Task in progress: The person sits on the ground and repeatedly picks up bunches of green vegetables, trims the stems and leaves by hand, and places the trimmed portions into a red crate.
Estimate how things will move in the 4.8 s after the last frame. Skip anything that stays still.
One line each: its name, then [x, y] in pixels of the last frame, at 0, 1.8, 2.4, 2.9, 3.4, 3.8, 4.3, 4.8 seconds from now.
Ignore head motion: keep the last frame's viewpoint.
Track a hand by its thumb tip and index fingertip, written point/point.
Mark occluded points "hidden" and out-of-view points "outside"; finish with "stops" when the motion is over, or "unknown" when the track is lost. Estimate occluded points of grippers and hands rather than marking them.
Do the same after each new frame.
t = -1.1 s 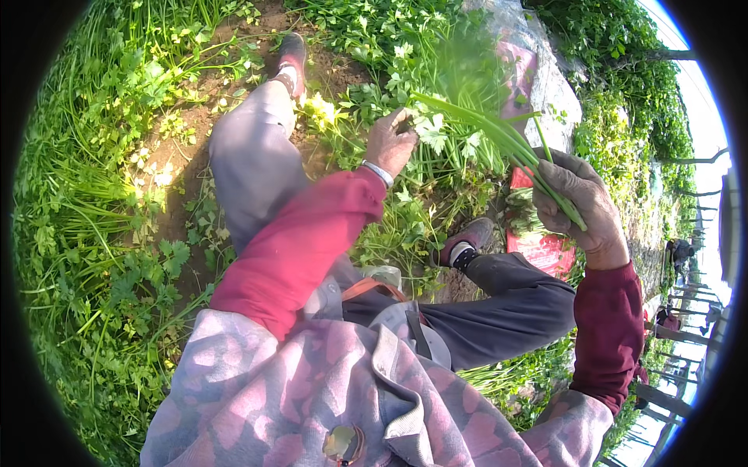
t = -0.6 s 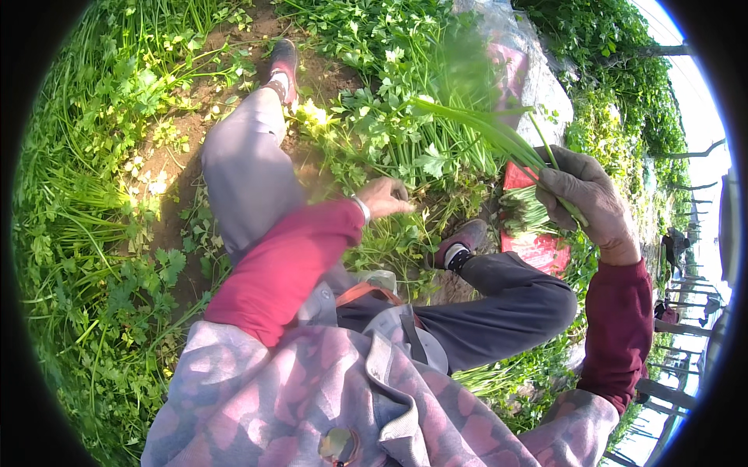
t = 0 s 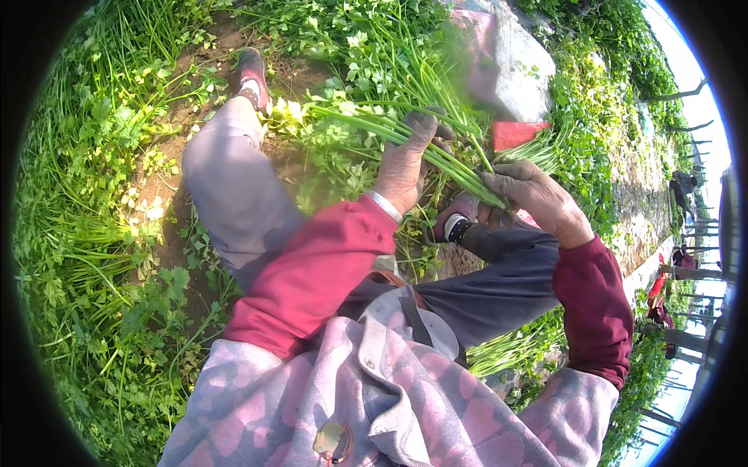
slender celery bunch: [423, 149] [514, 358] hidden hidden hidden hidden hidden hidden
long leafy celery bunch: hidden hidden hidden [444, 95] [402, 105] [368, 119] [347, 133] [354, 110]
left hand: [428, 122]/[440, 119] [670, 121]/[670, 126] [424, 45]/[425, 51] [375, 68]/[380, 72] [394, 117]/[389, 129] [391, 129]/[391, 129] [359, 130]/[368, 136] [384, 123]/[382, 115]
right hand: [487, 176]/[477, 191] [489, 369]/[484, 369] [539, 338]/[535, 340] [465, 129]/[464, 140] [427, 157]/[437, 148] [397, 203]/[406, 187] [385, 185]/[374, 185] [381, 232]/[384, 218]

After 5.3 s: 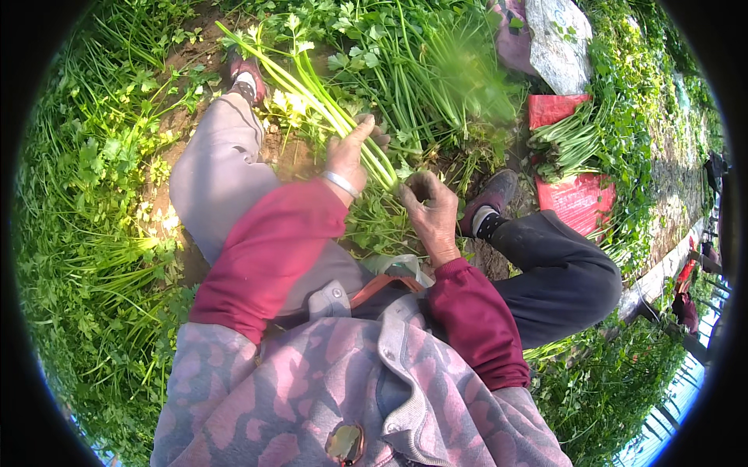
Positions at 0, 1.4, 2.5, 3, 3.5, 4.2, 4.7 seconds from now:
long leafy celery bunch: [333, 114] [287, 80] [287, 83] [251, 82] [250, 88] [274, 81] [276, 80]
thick celery bunch with roots: hidden [410, 84] [402, 81] [347, 125] [349, 132] stops
celery bunch with a yellowed leaf: hidden hidden hidden [476, 71] [476, 71] [457, 71] [464, 90]
left hand: [369, 116]/[369, 118] [298, 53]/[304, 63] [298, 64]/[306, 70] [238, 50]/[254, 52] [239, 57]/[252, 57] [276, 49]/[282, 54] [276, 51]/[286, 56]
right hand: [407, 190]/[416, 185] [437, 130]/[433, 138] [405, 131]/[420, 108] [381, 191]/[367, 163] [509, 106]/[511, 104] [474, 105]/[484, 88] [446, 167]/[453, 145]

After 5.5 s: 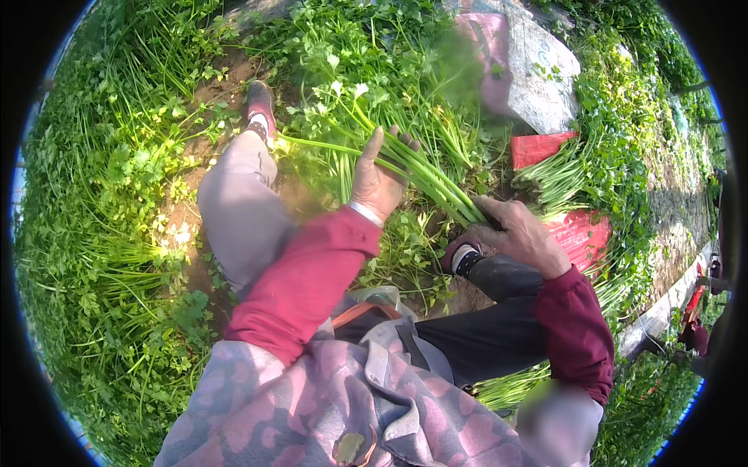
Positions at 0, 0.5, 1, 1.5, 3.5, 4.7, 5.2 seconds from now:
long leafy celery bunch: [403, 161] [519, 178] [667, 150] [575, 181] hidden hidden hidden
thick celery bunch with roots: [342, 169] [342, 169] [342, 169] [342, 169] [342, 169] [346, 165] [354, 180]
left hand: [376, 130]/[397, 131] [447, 113]/[454, 116] unknown
right hand: [478, 235]/[473, 204] [618, 250]/[620, 231] [622, 209]/[618, 204] [549, 198]/[554, 206] [395, 197]/[399, 203] [352, 225]/[356, 241] [375, 246]/[374, 250]

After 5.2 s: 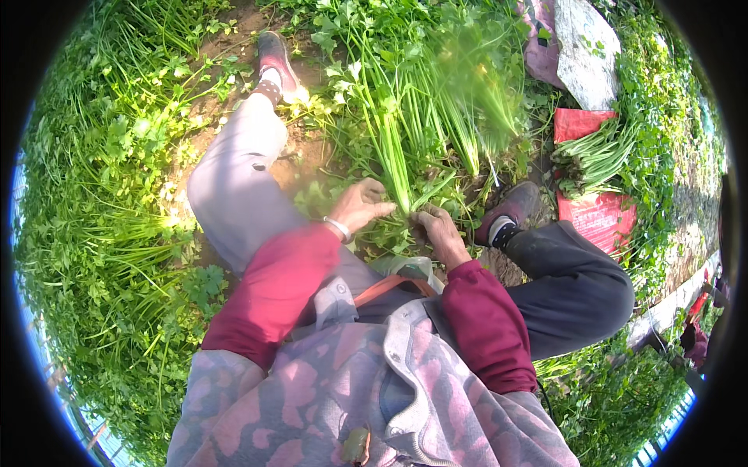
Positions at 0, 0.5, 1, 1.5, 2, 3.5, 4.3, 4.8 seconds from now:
thick celery bunch with roots: [388, 140] [351, 128] [356, 133] [338, 137] [346, 137] [333, 135] [337, 137] [343, 125]
left hand: [389, 202]/[380, 192] [380, 148]/[381, 141] [373, 154]/[357, 156] [352, 130]/[352, 128] [371, 142]/[367, 132] [333, 131]/[349, 115] [352, 138]/[355, 131] [357, 129]/[351, 116]
right hand: [411, 215]/[410, 219] [387, 230]/[384, 227] [389, 226]/[399, 228] [426, 197]/[415, 195] [396, 195]/[394, 195] [426, 241]/[430, 228] [400, 233]/[403, 226] [401, 203]/[396, 199]

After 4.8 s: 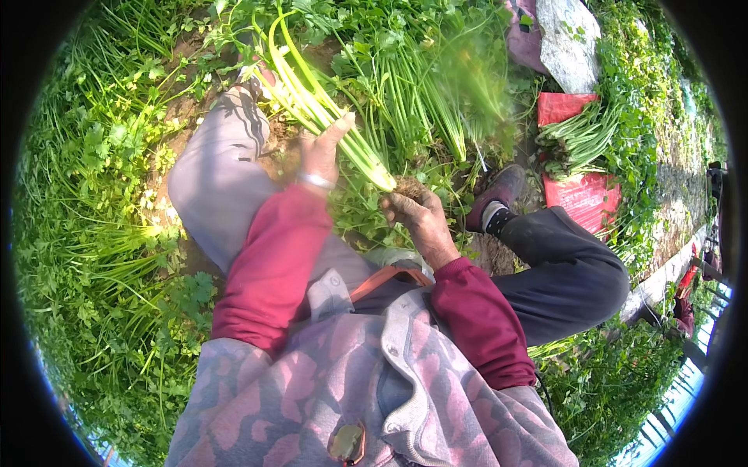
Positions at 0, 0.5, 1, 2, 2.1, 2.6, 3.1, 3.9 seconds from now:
thick celery bunch with roots: [327, 117] [231, 111] [279, 105] [458, 102] [493, 91] [702, 156] [620, 253] hidden
torn celery leaves: hidden hidden hidden hidden hidden hidden outside [401, 77]
left hand: [344, 120]/[336, 107] [257, 86]/[267, 73] [286, 94]/[296, 83] [332, 26]/[364, 30] [314, 7]/[349, 10] unknown
right hand: [394, 193]/[388, 189] [406, 215]/[404, 206] [386, 172]/[397, 161] [597, 232]/[605, 197] [634, 223]/[644, 196] [668, 247]/[676, 244] [575, 292]/[570, 294] [607, 253]/[604, 254]

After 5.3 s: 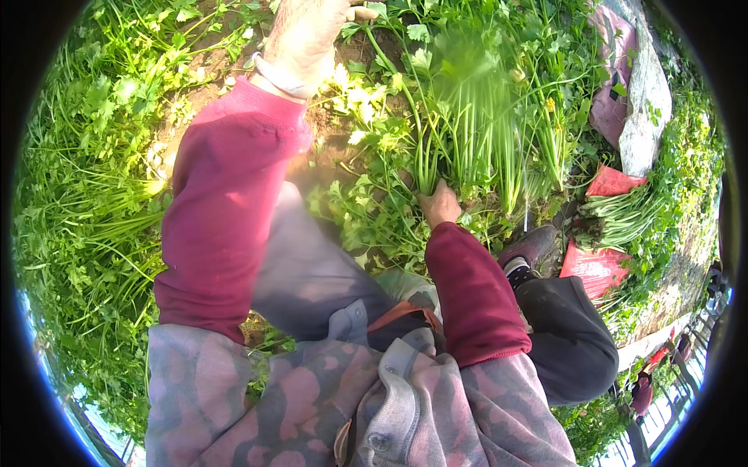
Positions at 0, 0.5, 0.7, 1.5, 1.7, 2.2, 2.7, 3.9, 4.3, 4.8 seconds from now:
small pale celery bunch: [424, 134] [429, 157] [442, 171] [362, 192] [394, 149] [373, 116] [374, 121] [371, 125] [373, 114] [352, 116]
left hand: outside [373, 146]/[379, 136] [416, 185]/[421, 183] [418, 162]/[431, 134] [416, 123]/[417, 127] [365, 85]/[364, 84] [395, 91]/[392, 85] [389, 99]/[388, 98] [395, 89]/[394, 88] [372, 81]/[381, 75]
right hand: [418, 193]/[440, 185] [445, 223]/[441, 223] [451, 248]/[445, 246] [439, 254]/[447, 240] [485, 190]/[494, 184] [504, 189]/[502, 188] [502, 189]/[498, 182] [476, 217]/[486, 207] [443, 190]/[461, 190] [456, 212]/[466, 211]

